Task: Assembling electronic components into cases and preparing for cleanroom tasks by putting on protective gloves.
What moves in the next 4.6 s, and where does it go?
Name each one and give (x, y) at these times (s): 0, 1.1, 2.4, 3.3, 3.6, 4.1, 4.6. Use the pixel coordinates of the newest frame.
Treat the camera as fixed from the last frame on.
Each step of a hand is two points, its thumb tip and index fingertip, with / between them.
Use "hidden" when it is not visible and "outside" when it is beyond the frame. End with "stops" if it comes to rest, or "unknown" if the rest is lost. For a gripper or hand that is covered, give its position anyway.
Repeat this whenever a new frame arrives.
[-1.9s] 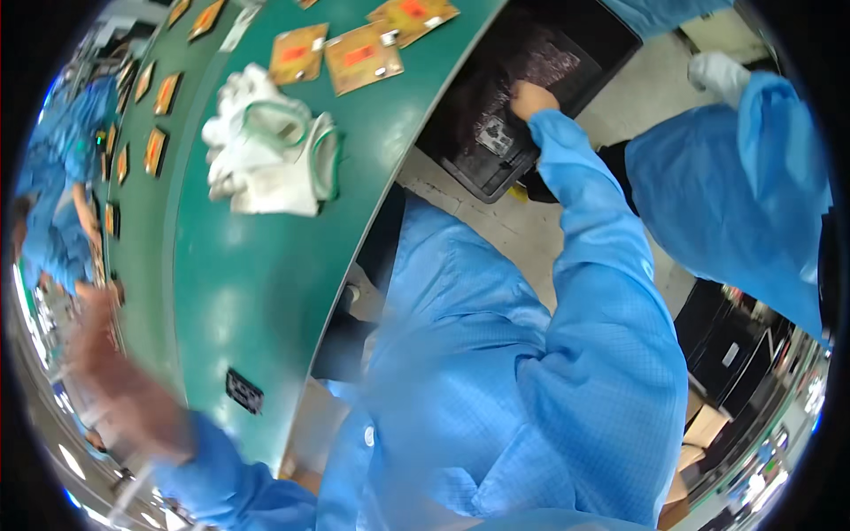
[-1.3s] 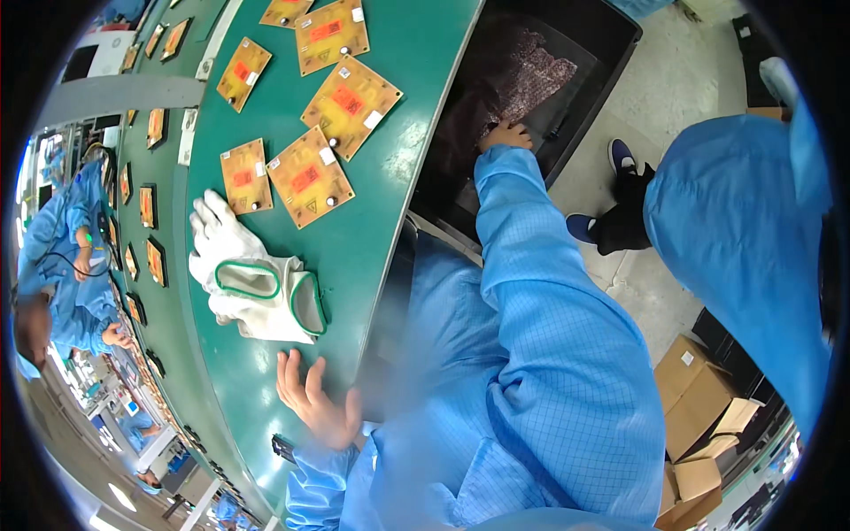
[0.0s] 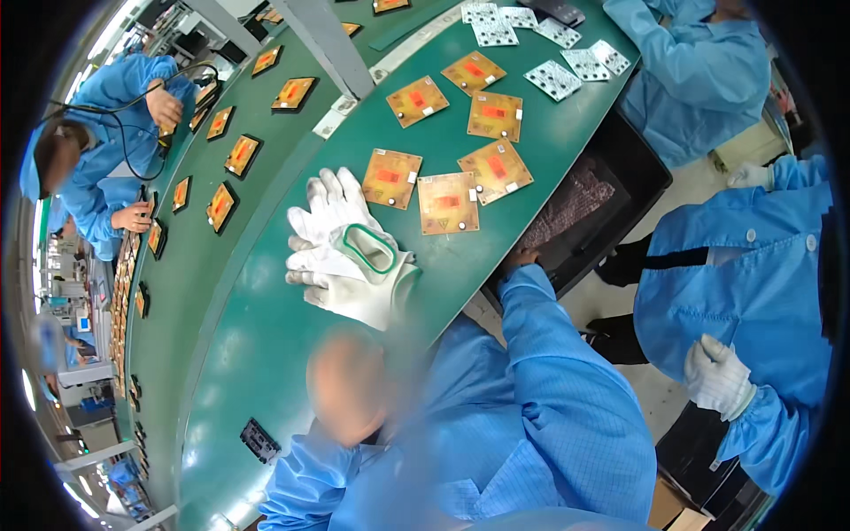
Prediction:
black plastic case: hidden hidden hidden hidden (543, 262) (415, 343) (256, 341)
left hand: (390, 384)/(371, 351) (400, 382)/(377, 348) (397, 385)/(374, 351) (397, 382)/(379, 347) (396, 381)/(381, 353) (380, 419)/(367, 403) (283, 434)/(246, 410)
right hand: (498, 256)/(499, 242) (498, 274)/(502, 269) (503, 272)/(509, 261) (501, 273)/(507, 254) (528, 260)/(536, 244) (411, 362)/(407, 314) (246, 354)/(238, 319)

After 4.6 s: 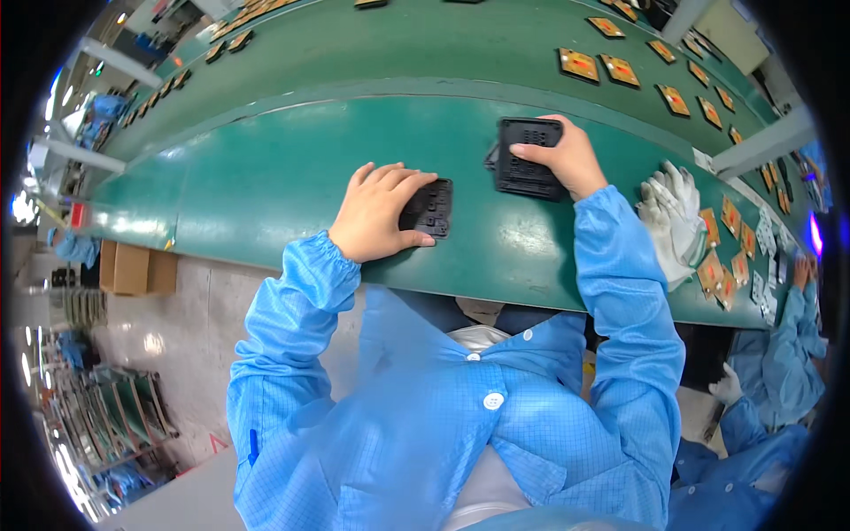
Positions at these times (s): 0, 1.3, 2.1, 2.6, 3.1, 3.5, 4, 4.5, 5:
black plastic case: (425, 208) (417, 145) stops
black plastic case: (530, 155) (492, 108) (473, 109) (482, 119) (529, 176) (531, 176) (529, 179) (533, 158) (511, 143)
black plastic case: (527, 179) (518, 151) stops
yellow circuit board: hidden (603, 118) (571, 126) (581, 133) (590, 141) (543, 177) (536, 180) (534, 163) (511, 146)
left hand: (424, 236)/(431, 177) (492, 98)/(487, 98) (461, 107)/(476, 105) (466, 112)/(498, 86) (492, 117)/(553, 152) (490, 121)/(557, 154) (496, 120)/(548, 156) (530, 144)/(518, 119) (505, 126)/(490, 107)
right hand: (514, 150)/(531, 124) (614, 128)/(625, 107) (580, 147)/(585, 141) (586, 159)/(579, 143) (610, 125)/(593, 121) (520, 192)/(527, 170) (515, 191)/(528, 157) (543, 158)/(539, 141) (522, 160)/(524, 135)

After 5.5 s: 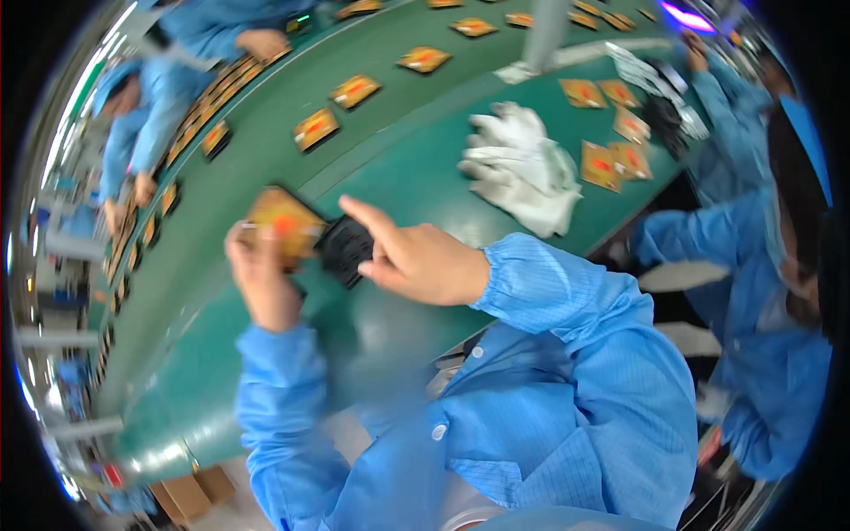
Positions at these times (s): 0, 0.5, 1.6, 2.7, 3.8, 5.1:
black plastic case: (286, 226) (265, 120) hidden hidden hidden hidden
black plastic case: (347, 250) (347, 250) (347, 250) (344, 217) (333, 245) (355, 243)
yellow circuit board: (283, 226) (265, 117) hidden hidden hidden hidden
yellow circuit board: (630, 161) (628, 162) (578, 138) (413, 96) (366, 247) (353, 244)
left hand: (266, 224)/(255, 216) (260, 112)/(258, 115) (293, 52)/(286, 52) (354, 242)/(313, 207) (278, 247)/(308, 205) (286, 246)/(351, 219)
right hand: (370, 269)/(352, 211) (632, 178)/(634, 163) (617, 170)/(622, 152) (411, 121)/(396, 111) (343, 226)/(339, 216) (331, 272)/(329, 247)

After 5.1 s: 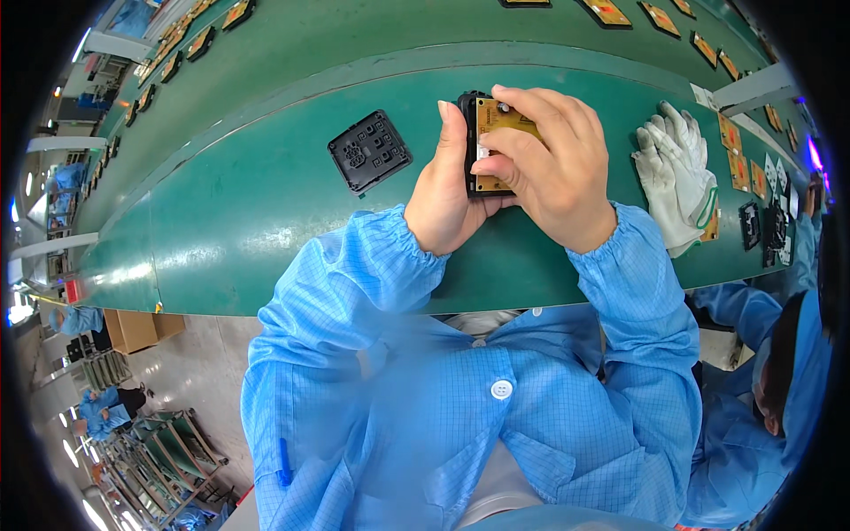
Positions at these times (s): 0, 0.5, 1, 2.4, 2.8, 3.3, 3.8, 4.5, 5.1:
black plastic case: (497, 145) (505, 137) (508, 136) outside hidden hidden hidden hidden hidden
black plastic case: hidden hidden hidden (746, 236) (731, 210) (499, 174) (405, 143) (468, 151) (490, 139)
black plastic case: hidden hidden hidden hidden (727, 211) (507, 177) (500, 124) (488, 113) (488, 113)
yellow circuit board: (507, 146) (511, 143) (510, 142) outside hidden hidden hidden hidden hidden
left hand: (430, 101)/(519, 118) (485, 120)/(487, 97) (490, 128)/(477, 95) outside (555, 280)/(570, 262) (487, 132)/(497, 87) (326, 94)/(427, 84) (415, 98)/(493, 105) (423, 90)/(517, 88)
right hand: (478, 166)/(496, 135) (535, 113)/(533, 80) (526, 120)/(510, 107) (722, 255)/(734, 246) (719, 229)/(730, 219) (519, 228)/(532, 199) (510, 117)/(516, 101) (736, 143)/(739, 141) (718, 134)/(724, 134)

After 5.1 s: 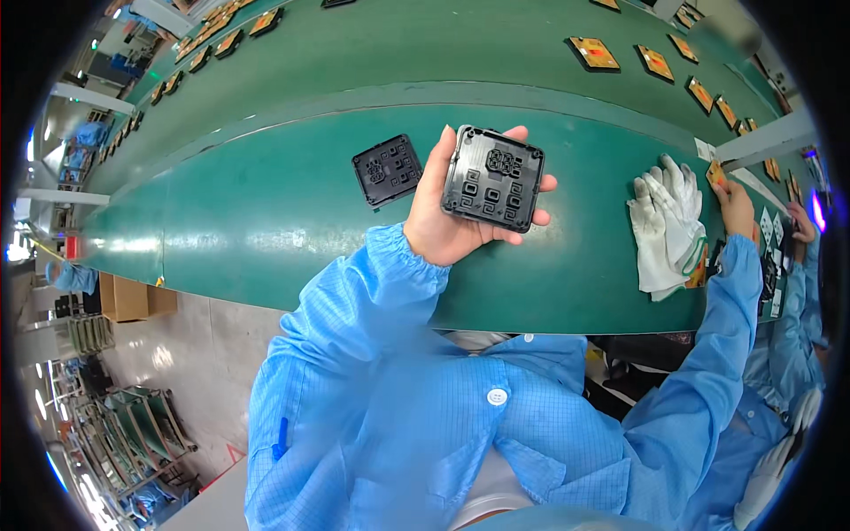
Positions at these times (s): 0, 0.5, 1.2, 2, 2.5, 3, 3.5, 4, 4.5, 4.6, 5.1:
black plastic case: (493, 179) (495, 188) (492, 184) (492, 184) (499, 188) (502, 186) (517, 184) (492, 156) (501, 162) (504, 163) (486, 49)
yellow circuit board: (717, 177) (704, 175) (709, 196) (511, 190) (507, 188) (509, 189) (517, 189) (490, 159) (498, 165) (501, 166) (487, 45)
left hand: (438, 126)/(523, 134) (444, 131)/(525, 141) (437, 130)/(525, 138) (455, 139)/(525, 156) (463, 141)/(524, 159) (479, 145)/(526, 161) (502, 174)/(494, 134) (469, 154)/(446, 118) (478, 164)/(459, 127) (484, 171)/(463, 126) (478, 36)/(458, 23)
right hand: (716, 187)/(723, 186) (697, 185)/(699, 178) (707, 187)/(711, 181) (495, 200)/(507, 177) (489, 200)/(500, 180) (488, 196)/(502, 169) (529, 173)/(520, 153) (506, 178)/(505, 168) (511, 174)/(506, 170) (513, 173)/(506, 173) (497, 183)/(501, 153)

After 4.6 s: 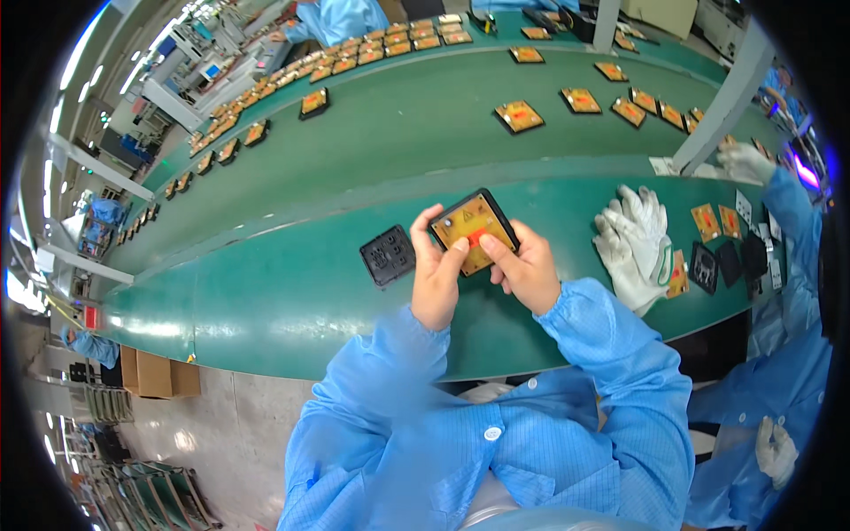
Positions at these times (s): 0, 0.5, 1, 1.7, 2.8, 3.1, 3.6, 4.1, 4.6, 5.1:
black plastic case: (474, 231) (456, 132) (535, 108) (548, 97) hidden hidden hidden hidden hidden hidden
black plastic case: hidden (476, 232) (476, 232) (476, 232) (484, 237) (486, 234) (488, 239) (484, 223) (488, 229) (498, 241)
yellow circuit board: (473, 234) (457, 128) (536, 105) (548, 94) hidden hidden hidden hidden hidden hidden
yellow circuit board: (705, 222) (705, 222) (705, 222) (705, 222) (545, 215) (552, 228) (558, 210) (531, 216) (528, 216) (505, 240)
left hand: (462, 240)/(441, 207) (448, 121)/(430, 112) (535, 124)/(524, 102) (484, 163)/(491, 142) (478, 231)/(462, 209) (489, 232)/(469, 204) (502, 257)/(480, 211) (494, 241)/(471, 178) (485, 212)/(496, 191) (458, 199)/(517, 207)
right hand: (484, 238)/(481, 239) (477, 248)/(478, 222) (479, 249)/(480, 230) (706, 221)/(720, 211) (541, 240)/(569, 240) (562, 227)/(555, 211) (560, 195)/(551, 189) (544, 193)/(524, 190) (531, 213)/(525, 205) (491, 247)/(495, 233)

